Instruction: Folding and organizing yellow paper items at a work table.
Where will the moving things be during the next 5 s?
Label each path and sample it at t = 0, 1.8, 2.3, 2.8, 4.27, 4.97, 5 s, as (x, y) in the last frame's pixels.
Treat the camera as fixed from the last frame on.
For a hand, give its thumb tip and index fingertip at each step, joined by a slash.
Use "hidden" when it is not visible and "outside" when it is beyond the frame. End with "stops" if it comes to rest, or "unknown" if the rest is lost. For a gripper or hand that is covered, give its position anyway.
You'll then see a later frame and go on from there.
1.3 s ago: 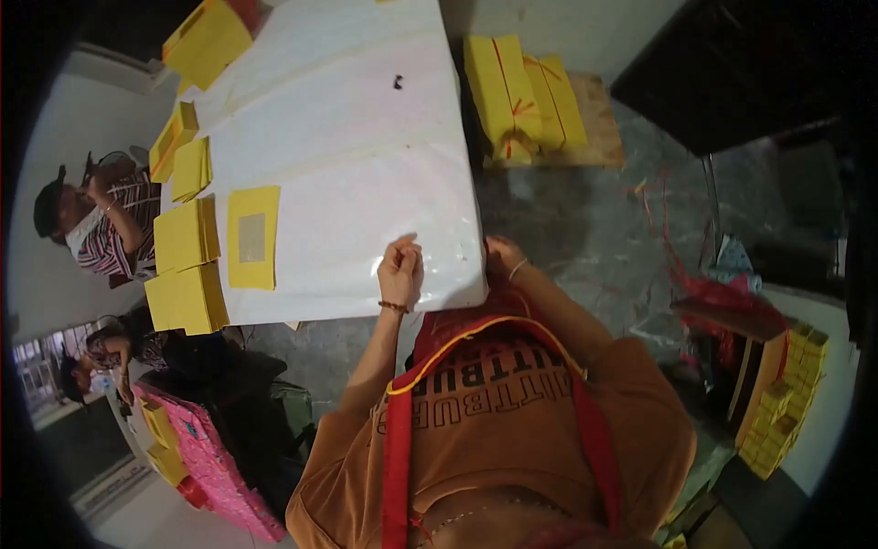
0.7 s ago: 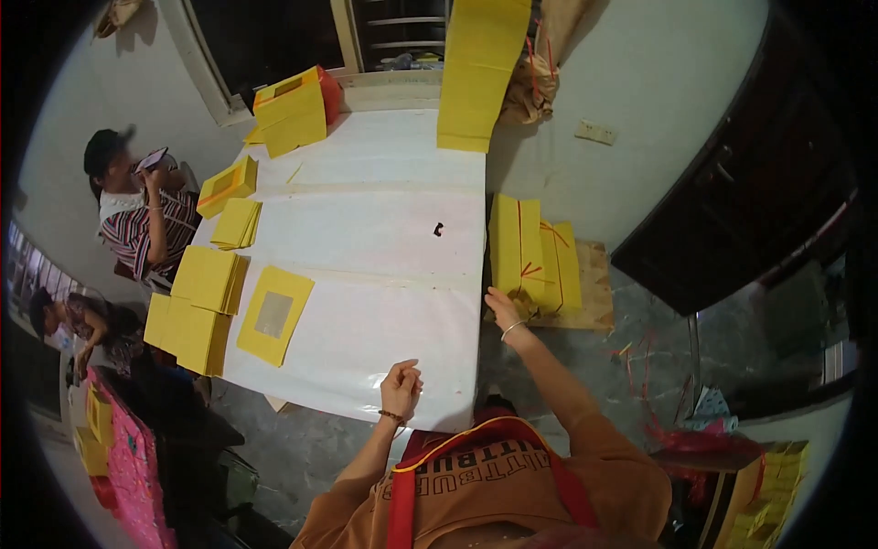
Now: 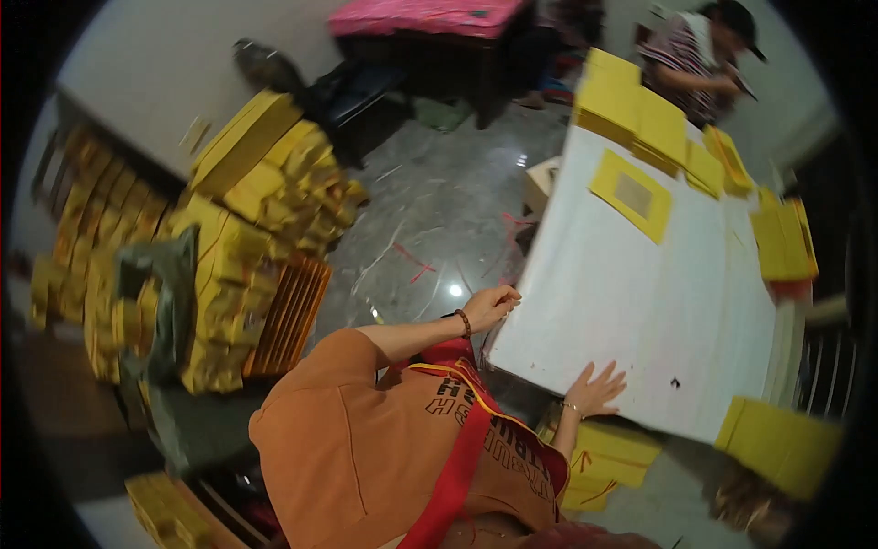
large bundle of yellow paper sheets: (222, 247) (222, 247) (222, 247) (222, 247) (223, 245) (204, 280) (231, 258)
red plastic tie string: (219, 242) (219, 242) (219, 242) (219, 242) (219, 242) (209, 275) (230, 255)
left hand: (512, 304)/(517, 298) (346, 297)/(347, 293) (350, 322)/(351, 320) (312, 297)/(312, 294) (252, 257)/(251, 261) (237, 276)/(233, 276) (249, 279)/(245, 277)
right hand: (592, 365)/(615, 362) (518, 297)/(542, 288) (513, 303)/(535, 291) (507, 289)/(532, 279) (363, 253)/(374, 251) (352, 261)/(363, 261) (355, 262)/(368, 262)

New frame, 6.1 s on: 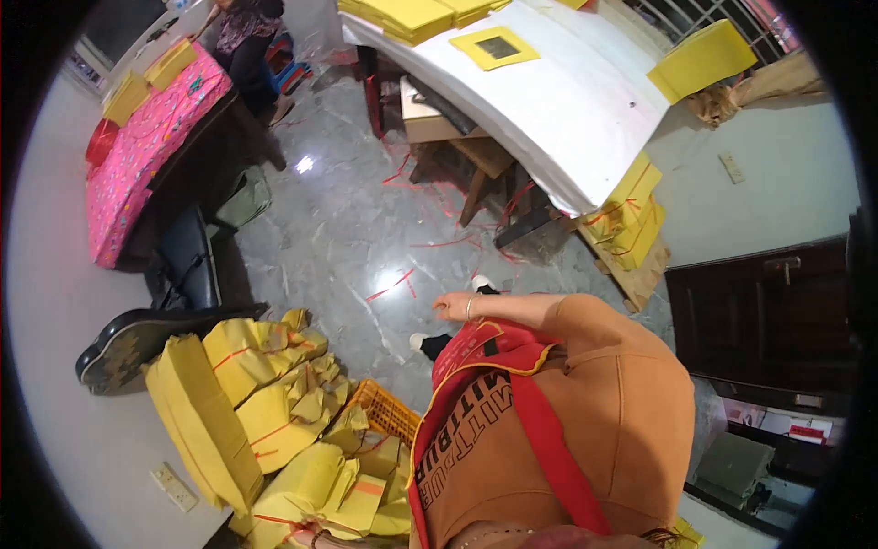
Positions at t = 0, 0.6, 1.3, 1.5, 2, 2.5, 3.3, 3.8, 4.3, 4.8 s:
large bundle of yellow paper sheets: (327, 491) (371, 303) (671, 80) (703, 86) (711, 45) (690, 11) (684, 33) (680, 45) stops
red plastic tie string: (291, 523) (312, 418) (652, 8) (689, 5) (671, 12) (658, 4) (670, 7) (673, 4) (665, 13) (666, 18)
left hand: (280, 524)/(288, 522) (280, 459)/(267, 404) outside/(705, 0) outside/(716, 3) outside outside outside outside outside (682, 1)/(678, 7)
right hand: (436, 319)/(432, 307) (451, 330)/(453, 345) (616, 191)/(595, 199) (603, 72)/(581, 79) (705, 86)/(688, 82) (773, 94)/(742, 55) unknown

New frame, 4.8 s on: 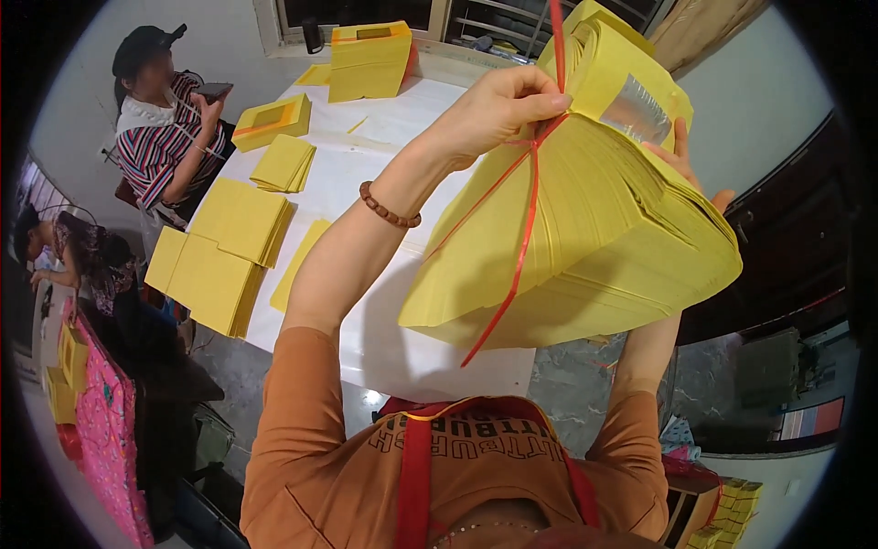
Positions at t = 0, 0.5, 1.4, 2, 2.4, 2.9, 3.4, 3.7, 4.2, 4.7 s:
large bundle of yellow paper sheets: (579, 217) (579, 218) (583, 219) (563, 199) (552, 196) (556, 197) (567, 200) (549, 239) (562, 211) (569, 205)
red plastic tie string: (535, 143) (536, 143) (519, 127) (511, 99) (506, 110) (454, 165) (422, 211) (380, 277) (387, 193) (426, 154)
right hand: (734, 194)/(655, 169) (727, 189)/(669, 143) (720, 169)/(665, 132) (696, 137)/(621, 122) (699, 140)/(624, 133) (700, 143)/(626, 135) (690, 137)/(632, 98) (682, 141)/(646, 81) (687, 140)/(641, 109) (697, 139)/(653, 117)

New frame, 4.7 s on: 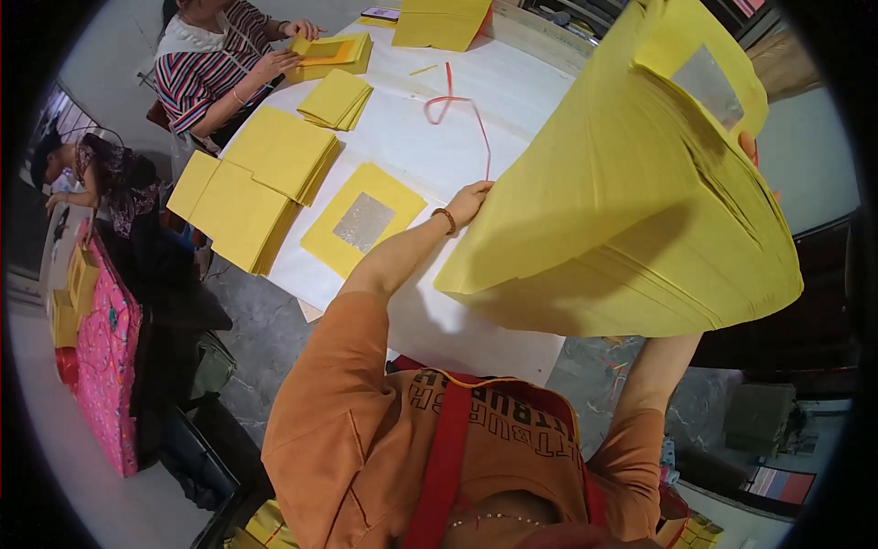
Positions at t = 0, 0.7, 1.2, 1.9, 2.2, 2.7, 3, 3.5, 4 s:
large bundle of yellow paper sheets: (631, 206) (504, 134) (534, 104) (629, 94) (636, 92) (628, 99) (612, 83) (650, 102) (651, 108)
left hand: (486, 193)/(495, 189) (492, 246)/(498, 249) (517, 209)/(522, 213) (594, 134)/(599, 139) (589, 121)/(594, 127) (576, 120)/(581, 127) (568, 91)/(568, 100) (723, 75)/(728, 36) (700, 78)/(704, 43)
right hand: (774, 185)/(742, 151) (697, 115)/(639, 77) (698, 86)/(663, 63) (720, 68)/(696, 47) (728, 69)/(701, 50) (718, 69)/(701, 53) (721, 74)/(703, 58) (719, 78)/(707, 62) (657, 139)/(684, 122)

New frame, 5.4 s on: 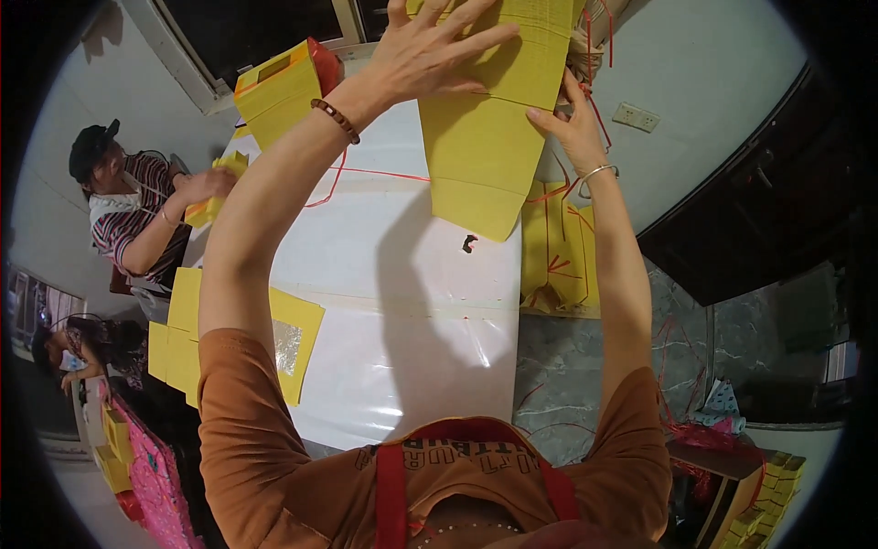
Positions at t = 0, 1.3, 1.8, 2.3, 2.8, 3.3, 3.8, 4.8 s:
left hand: (479, 88)/(515, 27) (502, 90)/(535, 32) (509, 81)/(541, 31) (508, 84)/(543, 27) (512, 83)/(546, 28) (509, 82)/(542, 27) stops

